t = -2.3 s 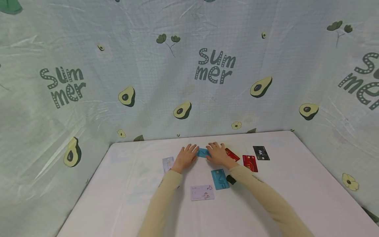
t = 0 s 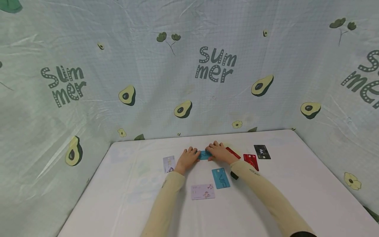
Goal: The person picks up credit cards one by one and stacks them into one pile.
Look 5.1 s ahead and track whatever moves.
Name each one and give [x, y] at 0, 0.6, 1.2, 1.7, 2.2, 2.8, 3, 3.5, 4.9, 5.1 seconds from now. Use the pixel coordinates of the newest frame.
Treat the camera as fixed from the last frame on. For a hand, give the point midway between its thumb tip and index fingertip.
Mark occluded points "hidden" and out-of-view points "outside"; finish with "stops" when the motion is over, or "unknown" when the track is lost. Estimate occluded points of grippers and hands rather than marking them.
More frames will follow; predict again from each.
teal VIP card: [205, 155] [205, 155] [205, 155] [206, 154] [205, 154] [205, 155] [205, 155] [206, 156] [204, 163] [204, 164]
left hand: [197, 156] [198, 156] [198, 155] [196, 154] [197, 154] [197, 154] [197, 155] [197, 155] [196, 163] [196, 164]
right hand: [204, 155] [205, 156] [205, 155] [205, 154] [205, 155] [206, 156] [206, 156] [205, 156] [205, 163] [205, 164]

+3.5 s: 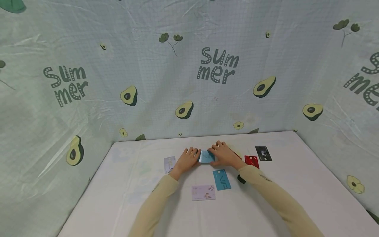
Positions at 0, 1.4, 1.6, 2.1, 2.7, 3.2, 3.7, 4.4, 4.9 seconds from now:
teal VIP card: [207, 157] [205, 164] [205, 165] [206, 170] [205, 177] [205, 184] [204, 189] [204, 192] [204, 193]
left hand: [198, 156] [197, 164] [197, 165] [196, 171] [196, 178] [195, 186] [195, 190] [195, 193] [195, 194]
right hand: [206, 157] [206, 164] [206, 166] [206, 171] [206, 178] [206, 185] [206, 189] [207, 193] [206, 194]

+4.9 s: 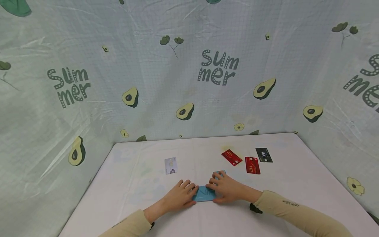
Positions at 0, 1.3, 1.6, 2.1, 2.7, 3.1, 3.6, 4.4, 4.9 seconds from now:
left hand: [195, 194] [195, 195] [195, 195] [195, 195] [195, 195] [193, 194] [184, 189] [173, 176] [169, 169]
right hand: [206, 194] [207, 194] [207, 194] [207, 194] [206, 192] [203, 189] [197, 183] [190, 173] [184, 168]

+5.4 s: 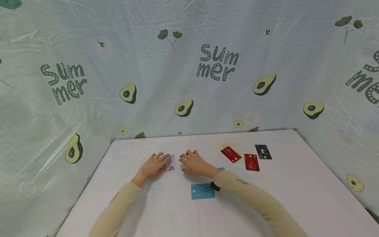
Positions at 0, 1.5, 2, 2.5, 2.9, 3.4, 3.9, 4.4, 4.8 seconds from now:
left hand: [166, 162] [165, 165] [167, 170] stops

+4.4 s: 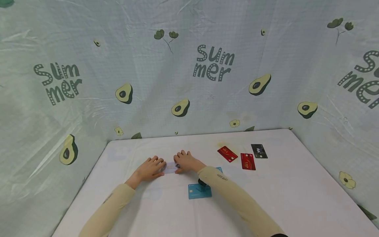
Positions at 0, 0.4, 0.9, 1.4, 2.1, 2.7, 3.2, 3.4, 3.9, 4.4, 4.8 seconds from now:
pale lavender card with purple picture: [170, 168] [170, 168] [170, 168] [169, 168] [172, 167] [174, 167] [178, 168] [181, 170] [187, 173] [193, 176] [197, 178]
left hand: [163, 169] [163, 169] [164, 168] [164, 166] [164, 167] [166, 167] [169, 169] [171, 170] [178, 174] [184, 177] [188, 179]
right hand: [173, 167] [173, 168] [171, 166] [172, 167] [173, 166] [176, 166] [179, 168] [181, 169] [188, 173] [194, 176] [198, 178]

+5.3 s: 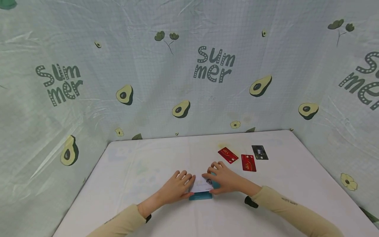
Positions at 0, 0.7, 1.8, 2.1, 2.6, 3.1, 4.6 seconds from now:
left hand: [192, 185] [192, 191] [191, 193] [191, 193] [191, 193] [190, 194] [194, 186]
right hand: [203, 184] [205, 189] [204, 192] [204, 192] [204, 192] [204, 193] [213, 185]

